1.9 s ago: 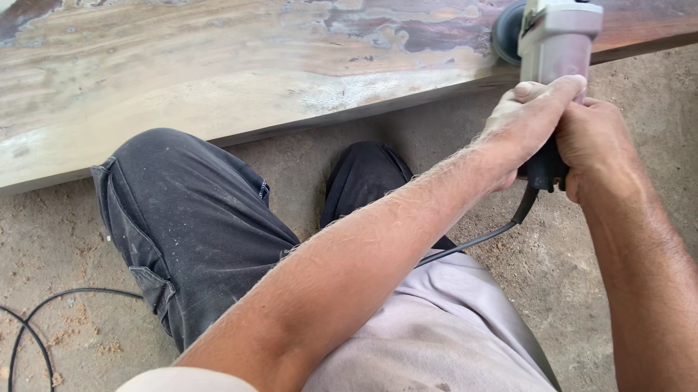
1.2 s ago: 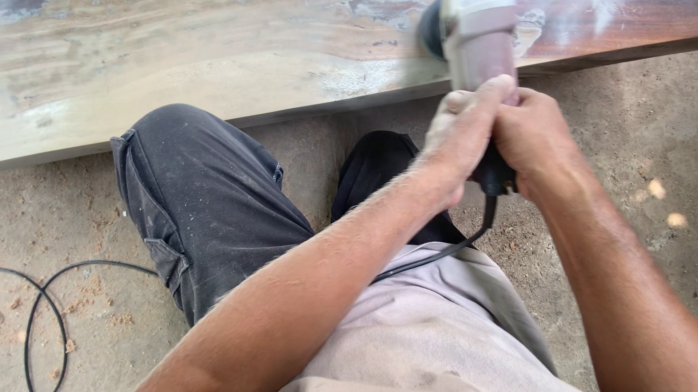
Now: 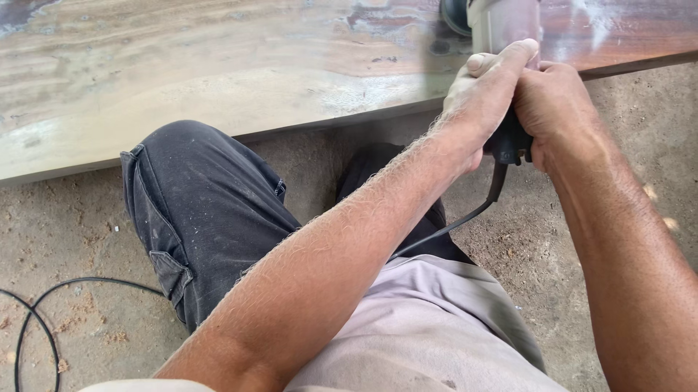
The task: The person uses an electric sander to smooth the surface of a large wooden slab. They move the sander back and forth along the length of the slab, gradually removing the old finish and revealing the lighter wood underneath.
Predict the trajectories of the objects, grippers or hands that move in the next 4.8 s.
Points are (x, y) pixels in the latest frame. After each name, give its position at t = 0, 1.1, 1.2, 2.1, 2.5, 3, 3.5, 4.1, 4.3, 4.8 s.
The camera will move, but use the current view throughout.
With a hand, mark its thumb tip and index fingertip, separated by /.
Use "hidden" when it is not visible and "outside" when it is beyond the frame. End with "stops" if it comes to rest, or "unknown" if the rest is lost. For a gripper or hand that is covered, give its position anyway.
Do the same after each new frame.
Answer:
gray corded electric sander: (508, 44) (577, 67) (569, 70) (335, 72) (519, 85) (513, 81) (372, 77) (521, 86) (508, 88) (413, 93)
left hand: (529, 46)/(504, 64) (608, 76)/(581, 93) (600, 79)/(572, 94) (352, 81)/(378, 90) (545, 96)/(523, 112) (541, 91)/(514, 107) (388, 92)/(396, 101) (549, 99)/(522, 111) (534, 98)/(515, 114) (431, 106)/(430, 113)
right hand: (492, 63)/(493, 88) (555, 83)/(556, 107) (547, 86)/(547, 105) (346, 103)/(360, 109) (501, 107)/(501, 120) (504, 105)/(506, 120) (374, 109)/(387, 111) (508, 106)/(509, 124) (493, 111)/(495, 122) (408, 128)/(423, 126)

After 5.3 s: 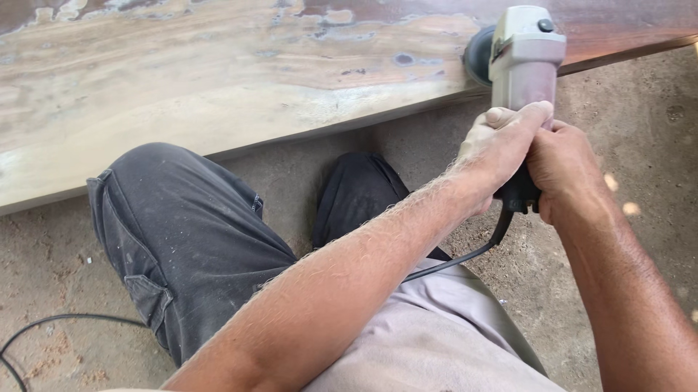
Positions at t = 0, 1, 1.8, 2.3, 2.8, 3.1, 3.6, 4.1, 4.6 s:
gray corded electric sander: (522, 98) (438, 109) (457, 92) (454, 96) (468, 103) (413, 106) (543, 95) (503, 109) (403, 112)
left hand: (547, 109)/(530, 127) (457, 122)/(448, 137) (478, 101)/(460, 118) (473, 102)/(461, 118) (483, 112)/(462, 126) (432, 118)/(435, 132) (569, 106)/(539, 119) (524, 121)/(493, 131) (420, 121)/(417, 135)
right hand: (508, 117)/(508, 135) (431, 136)/(436, 138) (446, 116)/(449, 123) (435, 120)/(443, 126) (445, 126)/(453, 138) (414, 135)/(422, 135) (526, 112)/(524, 129) (479, 129)/(482, 139) (386, 140)/(400, 138)

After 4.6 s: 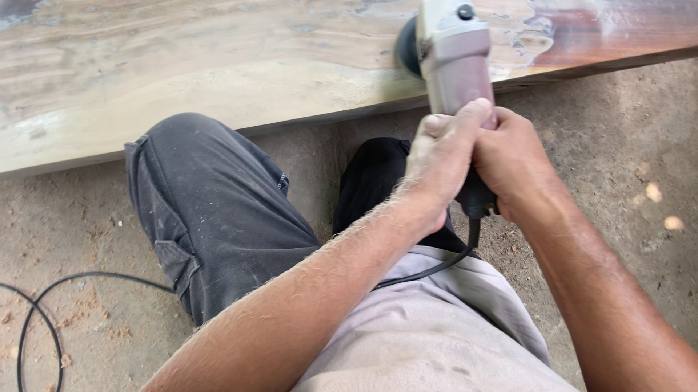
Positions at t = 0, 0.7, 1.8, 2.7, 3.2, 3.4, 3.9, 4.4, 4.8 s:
gray corded electric sander: (459, 96) (607, 66) (342, 51) (611, 60) (531, 57) (496, 55) (329, 40) (576, 61) (477, 50)
left hand: (480, 104)/(466, 123) (636, 80)/(607, 102) (353, 65)/(355, 71) (641, 70)/(588, 87) (558, 74)/(523, 79) (522, 71)/(493, 76) (340, 55)/(345, 65) (606, 71)/(572, 86) (500, 63)/(470, 71)
right hand: (440, 123)/(450, 123) (583, 80)/(576, 100) (336, 84)/(352, 89) (591, 76)/(578, 98) (527, 83)/(520, 96) (475, 79)/(476, 96) (334, 84)/(353, 87) (566, 83)/(553, 103) (459, 75)/(464, 92)

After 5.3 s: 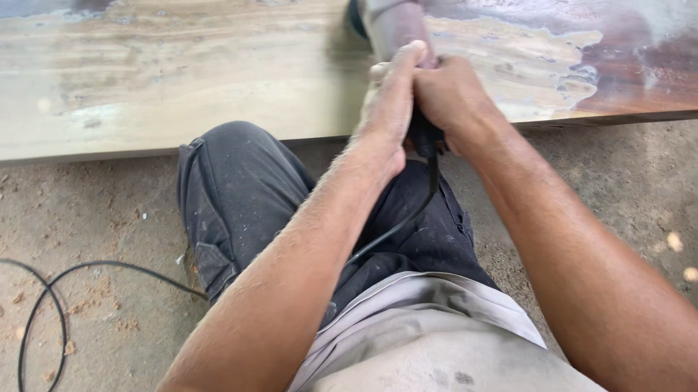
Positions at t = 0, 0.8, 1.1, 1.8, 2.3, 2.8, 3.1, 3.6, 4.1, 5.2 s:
gray corded electric sander: (400, 41) (560, 39) (514, 32) (321, 29) (551, 29) (439, 43) (361, 42) (534, 65) (406, 60) (375, 63)
left hand: (416, 49)/(409, 64) (587, 54)/(560, 66) (540, 43)/(515, 54) (327, 38)/(338, 48) (574, 40)/(551, 59) (454, 54)/(434, 64) (372, 52)/(371, 66) (554, 78)/(536, 96) (423, 72)/(417, 83) (393, 70)/(389, 84)
right hand: (406, 75)/(409, 87) (560, 69)/(548, 88) (504, 57)/(505, 77) (321, 62)/(334, 75) (544, 57)/(533, 77) (438, 72)/(443, 93) (366, 79)/(378, 88) (530, 92)/(525, 106) (400, 94)/(414, 104) (379, 95)/(397, 101)

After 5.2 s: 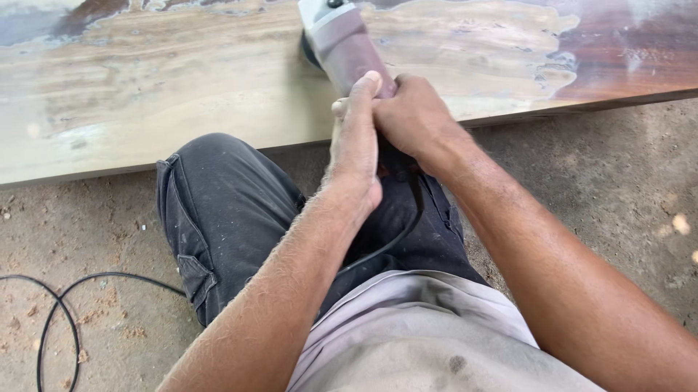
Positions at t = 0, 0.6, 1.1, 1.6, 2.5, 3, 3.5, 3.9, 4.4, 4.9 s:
gray corded electric sander: (358, 70) (642, 55) (604, 23) (512, 14) (561, 28) (507, 29) (353, 38) (559, 30) (537, 33) (355, 55)
left hand: (373, 77)/(374, 89) (666, 71)/(625, 92) (635, 32)/(605, 50) (537, 17)/(518, 37) (589, 38)/(562, 53) (529, 38)/(511, 51) (365, 45)/(385, 57) (590, 36)/(576, 57) (570, 40)/(537, 51) (369, 65)/(371, 75)
right hand: (362, 101)/(382, 106) (624, 76)/(619, 107) (591, 39)/(586, 71) (515, 39)/(511, 57) (559, 58)/(553, 80) (512, 62)/(510, 82) (357, 73)/(366, 83) (559, 56)/(550, 78) (538, 64)/(534, 77) (359, 90)/(374, 97)

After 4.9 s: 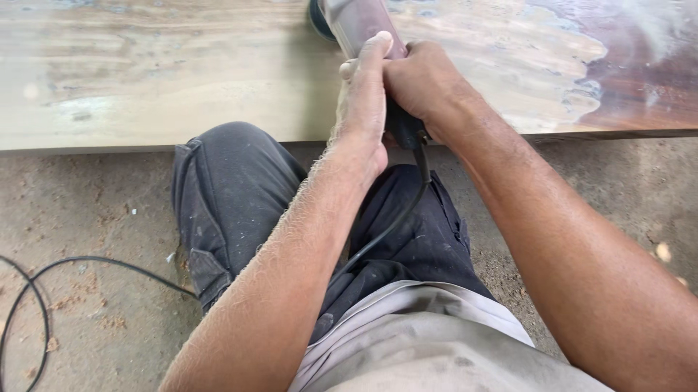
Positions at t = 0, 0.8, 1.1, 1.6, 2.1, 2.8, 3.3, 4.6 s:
gray corded electric sander: (369, 32) (390, 6) (554, 3) (640, 8) (558, 0) (382, 13) (483, 5) (384, 7)
left hand: (383, 40)/(380, 56) (403, 10)/(409, 33) outside/(568, 29) (674, 13)/(626, 35) (591, 13)/(557, 28) (397, 21)/(410, 39) (502, 10)/(490, 33) (402, 11)/(411, 33)
right hand: (371, 66)/(383, 77) (387, 39)/(399, 53) (556, 23)/(544, 42) (641, 22)/(624, 55) (552, 31)/(547, 49) (390, 48)/(396, 68) (482, 37)/(482, 54) (393, 41)/(399, 58)

